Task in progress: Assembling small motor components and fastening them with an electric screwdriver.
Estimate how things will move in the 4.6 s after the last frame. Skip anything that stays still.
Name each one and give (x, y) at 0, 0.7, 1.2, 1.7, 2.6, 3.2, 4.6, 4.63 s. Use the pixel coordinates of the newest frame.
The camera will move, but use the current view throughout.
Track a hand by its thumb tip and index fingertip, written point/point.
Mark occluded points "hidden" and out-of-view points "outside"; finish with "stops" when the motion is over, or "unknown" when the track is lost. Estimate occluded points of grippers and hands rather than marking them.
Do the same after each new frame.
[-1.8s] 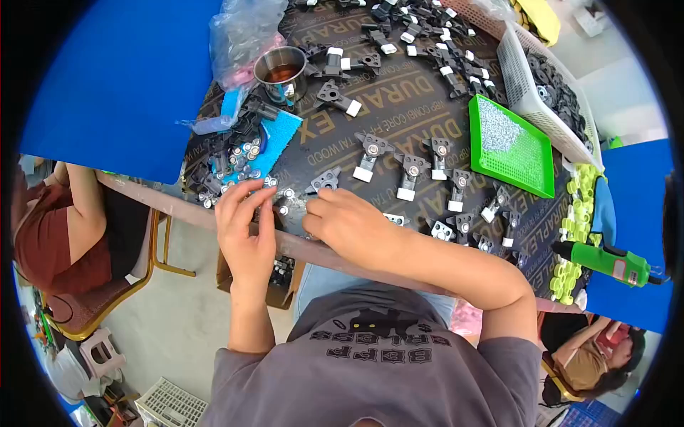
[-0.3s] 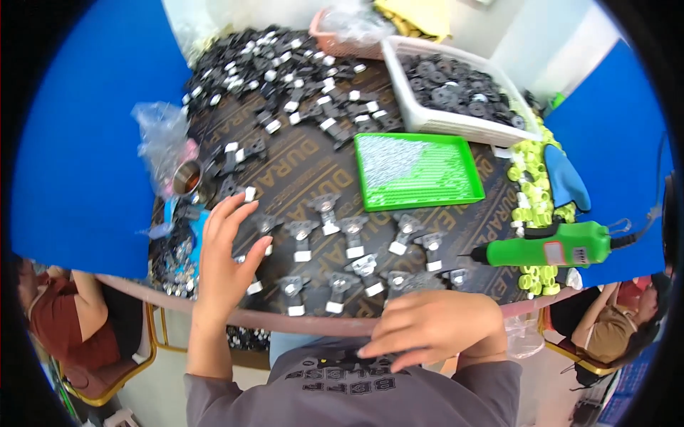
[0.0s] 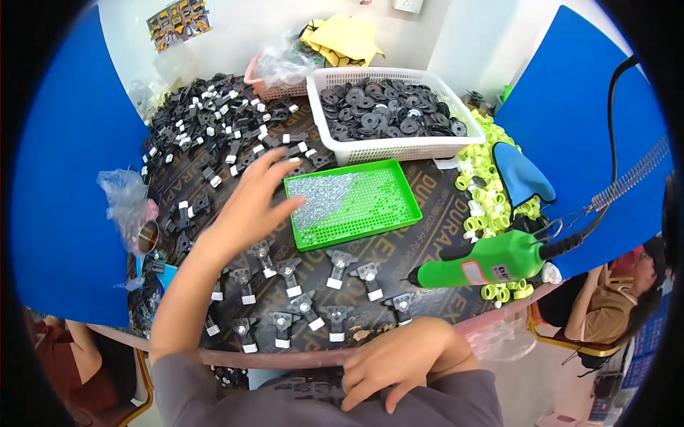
stack of black plastic discs: hidden hidden (344, 86) (342, 117) (285, 281) (294, 284) (286, 316) (287, 315)
black plastic disc: hidden hidden hidden hidden hidden (325, 261) (320, 311) (318, 310)
left hand: (296, 203)/(296, 164) (365, 133)/(369, 109) (354, 90)/(346, 84) (347, 98)/(345, 90) (281, 259)/(290, 248) (302, 282)/(318, 281) (307, 317)/(302, 312) (307, 316)/(302, 312)
right hand: (389, 410)/(346, 404) (312, 356)/(302, 349) (313, 361)/(302, 351) (326, 281)/(321, 263) (304, 283)/(293, 276) (332, 255)/(331, 238) (320, 322)/(320, 290) (320, 322)/(320, 290)

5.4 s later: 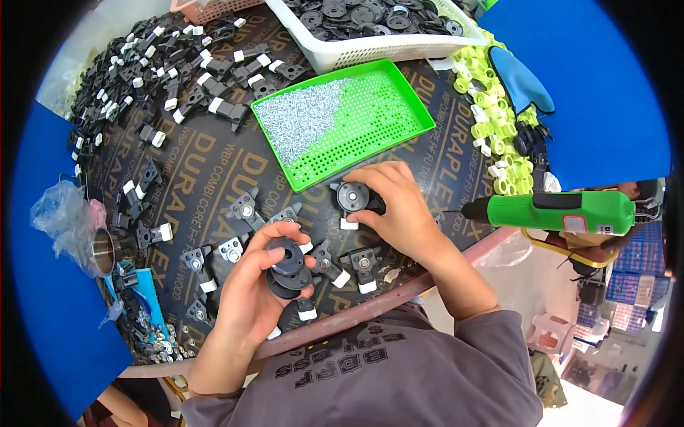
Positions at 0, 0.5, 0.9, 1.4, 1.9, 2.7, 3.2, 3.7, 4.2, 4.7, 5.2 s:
stack of black plastic discs: (286, 269) (299, 261) (314, 285) (309, 284) (300, 270) (317, 271) (364, 304) (396, 311) (408, 295) (397, 308) (359, 301)
black plastic disc: hidden hidden (348, 274) (343, 270) (390, 204) stops
black plastic disc: hidden hidden hidden hidden hidden hidden (402, 293) (421, 292) (448, 247) (433, 235) (428, 235)
left hand: (275, 244)/(290, 229) (297, 246)/(304, 221) (338, 287)/(338, 258) (334, 276)/(330, 268) (306, 266)/(309, 228) (336, 271)/(333, 239) (385, 295)/(378, 274) (410, 290)/(414, 289) (428, 287)/(427, 279) (411, 306)/(410, 275) (373, 297)/(355, 260)
right hand: (357, 215)/(355, 177) (346, 261)/(338, 211) (368, 274)/(363, 272) (350, 293)/(345, 271) (406, 219)/(385, 185) (406, 216)/(379, 190) (404, 292)/(406, 275) (422, 306)/(435, 279) (441, 264)/(441, 230) (437, 247)/(421, 217) (439, 254)/(429, 220)

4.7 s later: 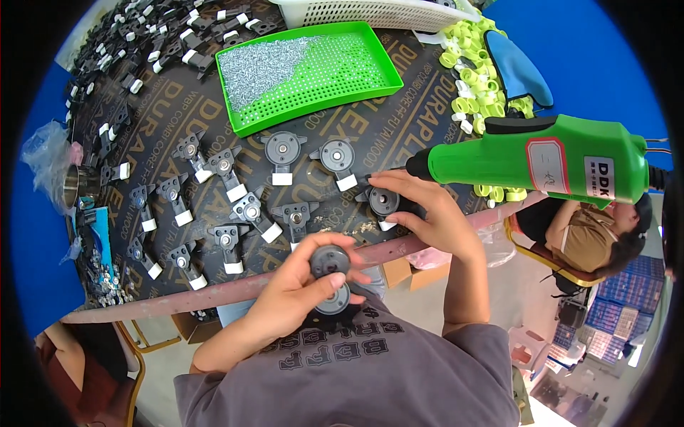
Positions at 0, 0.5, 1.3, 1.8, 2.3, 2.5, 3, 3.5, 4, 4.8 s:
stack of black plastic discs: (330, 278) (279, 256) (231, 261) (273, 291) (234, 270) (232, 268) (244, 251) (242, 265) hidden hidden
black plastic disc: hidden hidden (331, 231) (317, 219) (321, 216) (321, 215) hidden hidden hidden hidden
black plastic disc: hidden hidden hidden hidden hidden hidden hidden (264, 260) (260, 212) (260, 210)
left hand: (345, 277)/(352, 242) (294, 253)/(284, 210) (252, 252)/(247, 238) (288, 300)/(290, 263) (239, 280)/(242, 235) (237, 278)/(238, 233) (253, 269)/(248, 223) (258, 272)/(237, 237) (237, 269)/(237, 253) (192, 272)/(184, 245)
right hand: (394, 219)/(377, 181) (397, 228)/(386, 187) (329, 224)/(322, 215) (310, 206)/(306, 196) (307, 242)/(302, 196) (309, 239)/(299, 197) (271, 278)/(245, 221) (276, 269)/(286, 254) (258, 234)/(250, 200) (271, 236)/(251, 194)

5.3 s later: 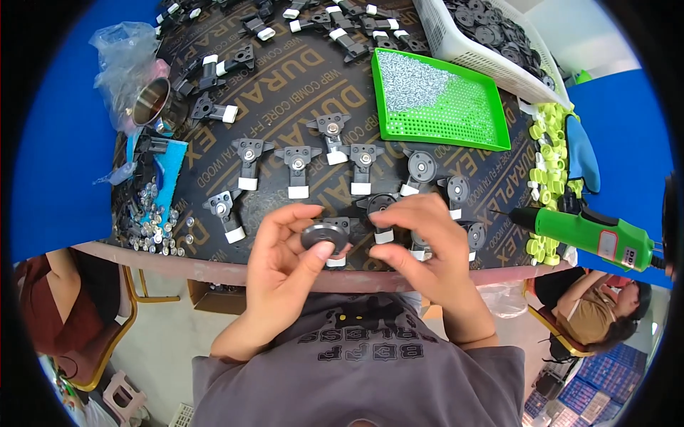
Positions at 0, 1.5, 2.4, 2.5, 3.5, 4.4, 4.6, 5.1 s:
stack of black plastic discs: hidden hidden hidden hidden (443, 73) (306, 190) (275, 187) (247, 188)
black plastic disc: hidden hidden hidden hidden hidden (368, 165) (382, 137) (337, 132)
left hand: (325, 249)/(315, 210) (322, 268)/(323, 183) (448, 41)/(474, 30) (443, 48)/(469, 35) (455, 82)/(453, 73) (285, 179)/(314, 162) (251, 172)/(278, 164) (230, 179)/(245, 165)
right hand: (372, 253)/(380, 216) (336, 262)/(322, 219) (355, 245)/(363, 228) (359, 243)/(367, 228) (445, 195)/(456, 192) (397, 159)/(387, 163) (406, 139)/(401, 142) (347, 151)/(329, 114)

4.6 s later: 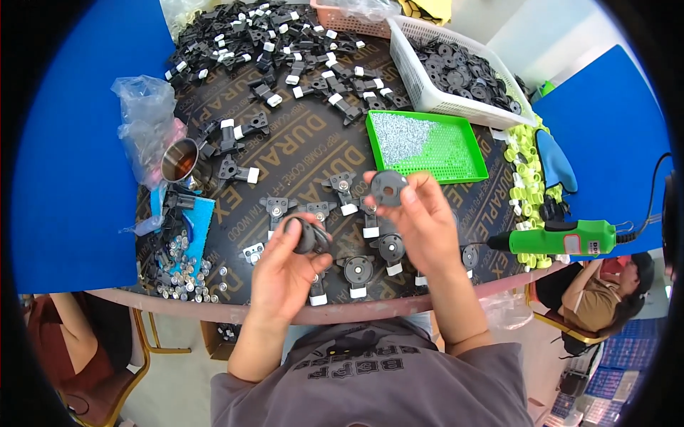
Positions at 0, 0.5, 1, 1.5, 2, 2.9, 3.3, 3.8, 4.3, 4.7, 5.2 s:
stack of black plastic discs: (307, 236) (282, 238) (282, 236) (283, 228) (284, 226) (305, 282) (309, 288) (320, 290) (343, 283) (308, 259) (290, 262)
black plastic disc: (388, 189) (347, 186) (346, 185) hidden hidden (342, 183) stops
black plastic disc: hidden hidden hidden hidden hidden (333, 282) (346, 273) (345, 267) (350, 256) (385, 199) (372, 210)
left hand: (287, 225)/(308, 216) (266, 231)/(277, 219) (270, 232)/(279, 216) (274, 228)/(281, 204) (270, 225)/(280, 203) (310, 268)/(326, 269) (313, 277)/(319, 268) (331, 276)/(332, 272) (347, 268)/(344, 266) (295, 244)/(307, 232) (279, 253)/(285, 238)
right hand: (407, 188)/(403, 191) (356, 201)/(339, 172) (355, 200)/(337, 174) (306, 226)/(308, 215) (304, 228)/(306, 220) (362, 291)/(354, 292) (378, 278)/(369, 281) (379, 274)/(367, 273) (374, 276)/(366, 258) (392, 217)/(384, 180) (381, 224)/(363, 196)

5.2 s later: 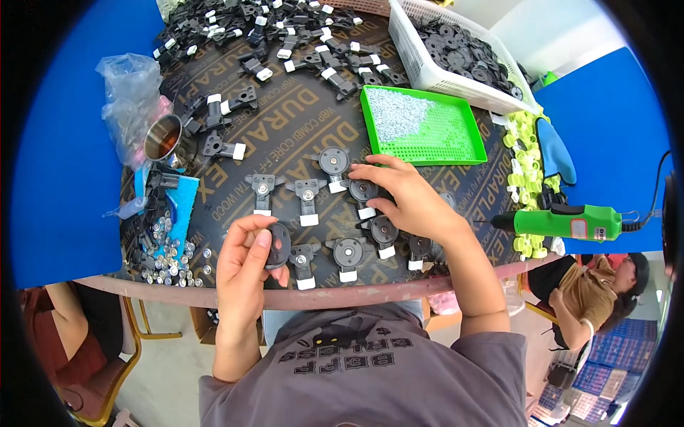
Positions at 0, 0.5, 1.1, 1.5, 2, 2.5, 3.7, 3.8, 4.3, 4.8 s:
stack of black plastic discs: (275, 244) (292, 234) hidden hidden hidden hidden hidden hidden hidden hidden
black plastic disc: hidden hidden (299, 251) (307, 194) (310, 192) (307, 194) hidden hidden hidden (303, 194)
black plastic disc: hidden hidden hidden (239, 244) (255, 242) (256, 231) (264, 185) (265, 185) (266, 187) (260, 190)
left hand: (263, 234)/(270, 219) (274, 230)/(273, 215) (294, 251)/(288, 237) (246, 243)/(232, 215) (261, 247)/(242, 213) (254, 244)/(242, 206) (222, 227)/(218, 221) stops
right hand: (373, 204)/(355, 174) (311, 223)/(313, 223) (314, 273)/(304, 233) (320, 210)/(307, 175) (322, 207)/(311, 171) (319, 209)/(311, 172) (262, 194)/(262, 163) (262, 200)/(266, 163) (281, 205)/(267, 169) (291, 127)/(294, 90)

